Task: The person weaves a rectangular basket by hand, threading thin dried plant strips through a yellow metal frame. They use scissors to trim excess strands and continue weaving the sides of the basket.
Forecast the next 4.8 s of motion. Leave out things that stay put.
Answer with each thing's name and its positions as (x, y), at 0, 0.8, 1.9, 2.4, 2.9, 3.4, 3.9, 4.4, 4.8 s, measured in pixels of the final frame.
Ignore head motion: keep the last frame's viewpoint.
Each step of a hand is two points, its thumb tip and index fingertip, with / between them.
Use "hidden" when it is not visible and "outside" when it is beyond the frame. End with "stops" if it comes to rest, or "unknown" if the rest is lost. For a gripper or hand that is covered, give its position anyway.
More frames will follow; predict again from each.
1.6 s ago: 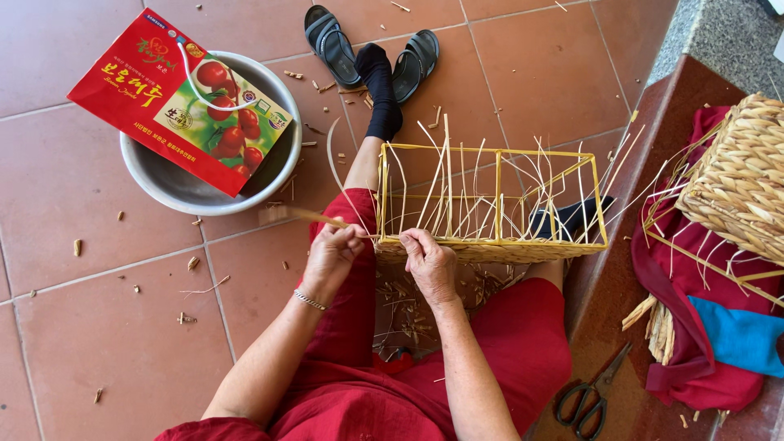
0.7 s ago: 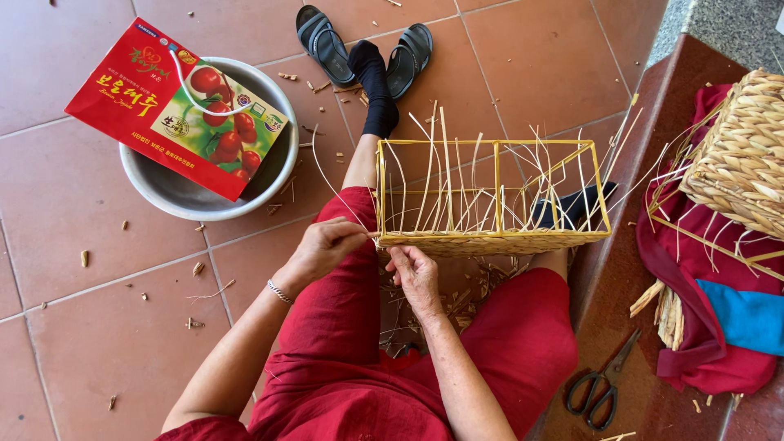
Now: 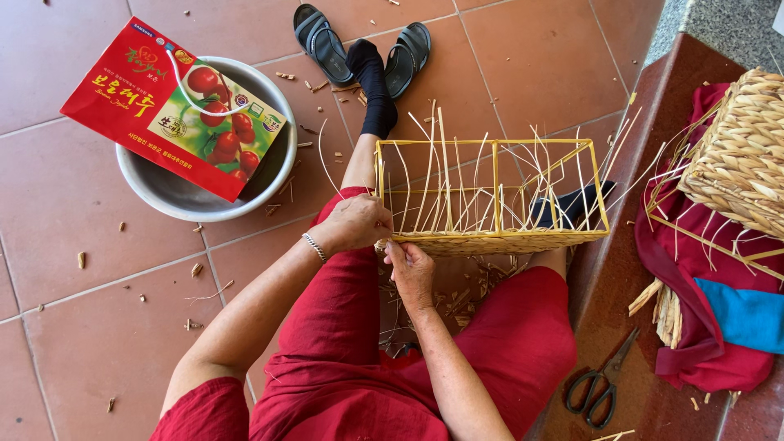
dried plant weaving strip: (381, 243) (385, 244) (401, 267) (407, 264) (378, 292) (397, 294) (390, 206) (382, 205) (382, 215)
left hand: (389, 232)/(390, 230) (391, 231)/(388, 229) (378, 249)/(387, 235) (384, 242)/(389, 226) (385, 241)/(392, 227) (385, 251)/(394, 232) (399, 220)/(399, 207) (370, 202)/(391, 181) (382, 198)/(386, 191)
right hand: (387, 240)/(384, 246) (387, 239)/(383, 244) (413, 287)/(415, 293) (398, 281)/(412, 255) (372, 271)/(380, 276) (400, 270)/(394, 284) (414, 259)/(405, 271) (393, 240)/(390, 249) (391, 239)/(390, 249)

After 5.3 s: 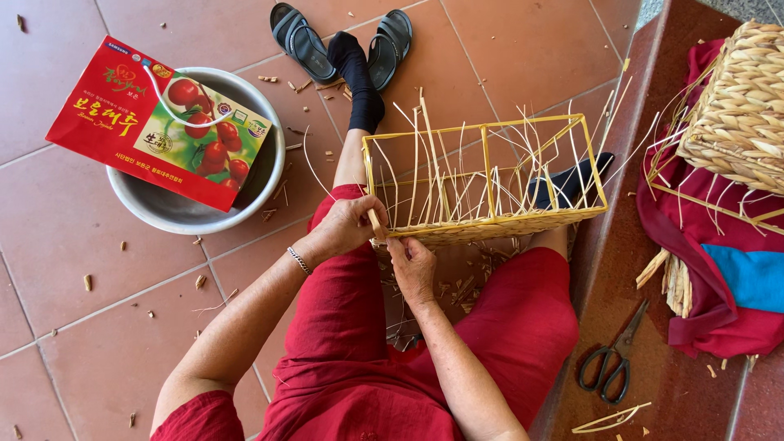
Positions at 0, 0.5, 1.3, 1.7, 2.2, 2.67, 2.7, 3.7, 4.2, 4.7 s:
dried plant weaving strip: (376, 223) (387, 222) (382, 227) (403, 259) (398, 246) (407, 243) (409, 241) (391, 205) (392, 216) (395, 220)
left hand: (385, 229)/(384, 220) (395, 225)/(394, 215) (394, 229)/(394, 224) (381, 239)/(397, 225) (384, 239)/(392, 225) (388, 244)/(391, 229) (388, 246)/(391, 229) (392, 192)/(410, 178) (405, 203)/(414, 202) (402, 223)/(412, 215)
right hand: (387, 234)/(388, 243) (387, 233)/(387, 241) (387, 236)/(397, 244) (408, 275)/(411, 279) (389, 247)/(399, 259) (423, 242)/(404, 258) (425, 240)/(404, 255) (404, 239)/(399, 242) (400, 231)/(399, 237) (399, 232)/(399, 247)

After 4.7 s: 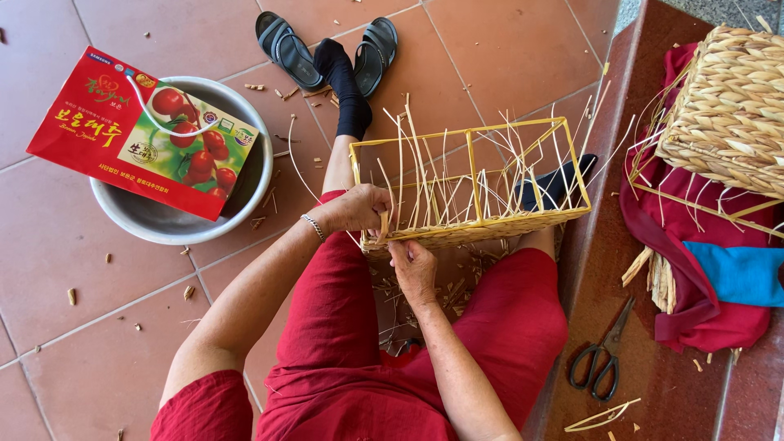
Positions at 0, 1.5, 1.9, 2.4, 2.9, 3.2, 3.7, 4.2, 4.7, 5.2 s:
dried plant weaving strip: (383, 224) (387, 248) (400, 258) (393, 243) (396, 281) (412, 250) (392, 228) (378, 209) (383, 221) (385, 228)
left hand: (391, 228)/(400, 219) (389, 257)/(391, 238) (394, 232)/(390, 230) (392, 224)/(385, 225) (386, 229)/(386, 231) (373, 232)/(385, 229) (389, 218)/(389, 216) (382, 199)/(399, 164) (386, 210)/(394, 205) (392, 225)/(397, 218)
right hand: (388, 236)/(389, 251) (390, 252)/(393, 258) (406, 266)/(411, 271) (393, 238)/(408, 253) (386, 267)/(389, 284) (408, 229)/(401, 242) (437, 219)/(415, 228) (388, 236)/(388, 242) stops

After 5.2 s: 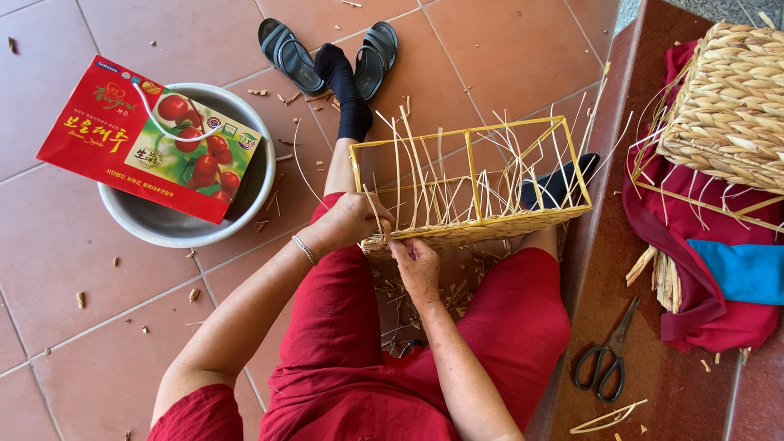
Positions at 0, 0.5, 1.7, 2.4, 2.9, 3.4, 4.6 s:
yellow metal basket frame, partly woven: (469, 186) (469, 186) (469, 185) (469, 186) (466, 173) (470, 180) (466, 169)
red gift box with fruit picture: (149, 138) (149, 138) (149, 138) (149, 138) (149, 138) (143, 132) (9, 252)
dried plant weaving strip: (386, 228) (385, 230) (385, 233) (408, 252) (407, 243) (414, 271) (411, 263)
left hand: (392, 225)/(397, 218) (394, 225)/(402, 224) (390, 231)/(397, 232) (389, 248)/(393, 230) (398, 235)/(399, 225) (204, 187)/(184, 199) (74, 259)/(93, 245)
right hand: (388, 234)/(390, 242) (387, 235)/(390, 243) (385, 246)/(392, 243) (415, 257)/(419, 267) (402, 258)/(411, 245) (410, 244)/(411, 247) (409, 237)/(408, 241)

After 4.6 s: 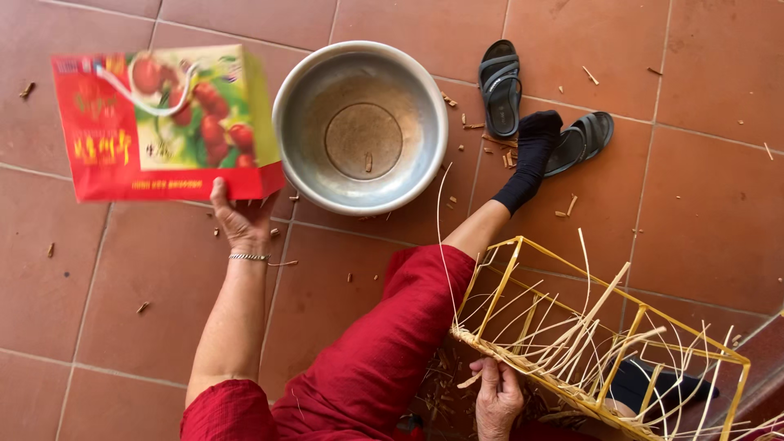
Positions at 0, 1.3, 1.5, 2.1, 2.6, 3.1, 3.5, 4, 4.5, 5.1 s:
yellow metal basket frame, partly woven: (594, 345) (592, 353) (595, 364) (596, 363) (616, 394) (606, 376) (617, 391) (617, 389) (607, 380) (601, 377)
red gift box with fruit picture: (165, 123) (166, 191) stops
round metal basin: (360, 127) (346, 188) (346, 189) (343, 197) stops
dried plant weaving strip: (472, 379) (470, 384) (468, 386) (472, 405) (482, 401) (475, 387) (471, 389) (494, 377) (489, 338) (499, 352)
left hand: (211, 173)/(229, 159) (376, 214)/(359, 184) (376, 216)/(358, 185) (450, 354)/(450, 346) (475, 398)/(499, 399) outside (480, 363)/(495, 349) (477, 361)/(492, 363) (496, 333)/(502, 311) (503, 336)/(517, 337)
right hand: (488, 354)/(482, 353) (486, 362)/(488, 351) (486, 366)/(482, 359) (475, 396)/(468, 395) (504, 418)/(482, 415) (492, 396)/(470, 384) (474, 380)/(469, 376) (507, 388)/(496, 384) (515, 380)/(499, 377) (493, 363)/(485, 362)

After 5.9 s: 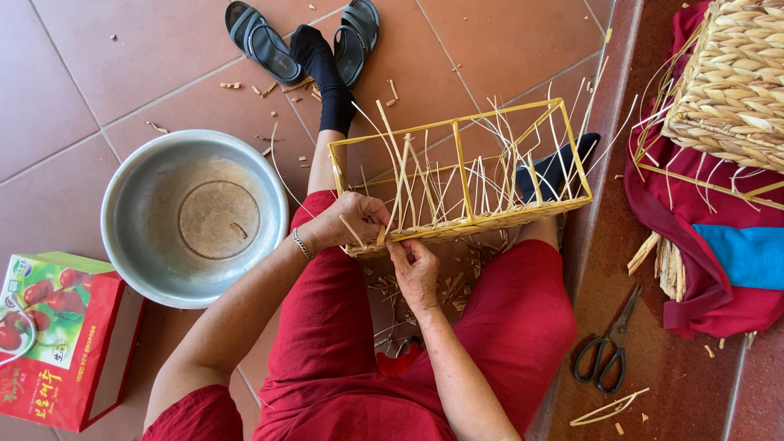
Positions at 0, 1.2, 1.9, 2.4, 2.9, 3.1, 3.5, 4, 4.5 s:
dried plant weaving strip: (382, 235) (382, 242) (403, 251) (393, 249) (392, 271) (393, 253) (372, 224) (378, 197) (377, 199)
left hand: (387, 232)/(393, 225) (385, 237)/(397, 235) (385, 227)/(375, 229) (386, 250)/(385, 237) (383, 249)/(382, 238) (372, 246)/(386, 228) (395, 237)/(402, 221) (388, 217)/(384, 187) (370, 225)/(380, 219)
right hand: (388, 236)/(392, 244) (386, 249)/(390, 251) (416, 252)/(417, 258) (388, 255)/(402, 253) (384, 260)/(387, 269) (397, 254)/(395, 258) (399, 234)/(400, 239) (401, 238)/(397, 243) (387, 234)/(391, 242)

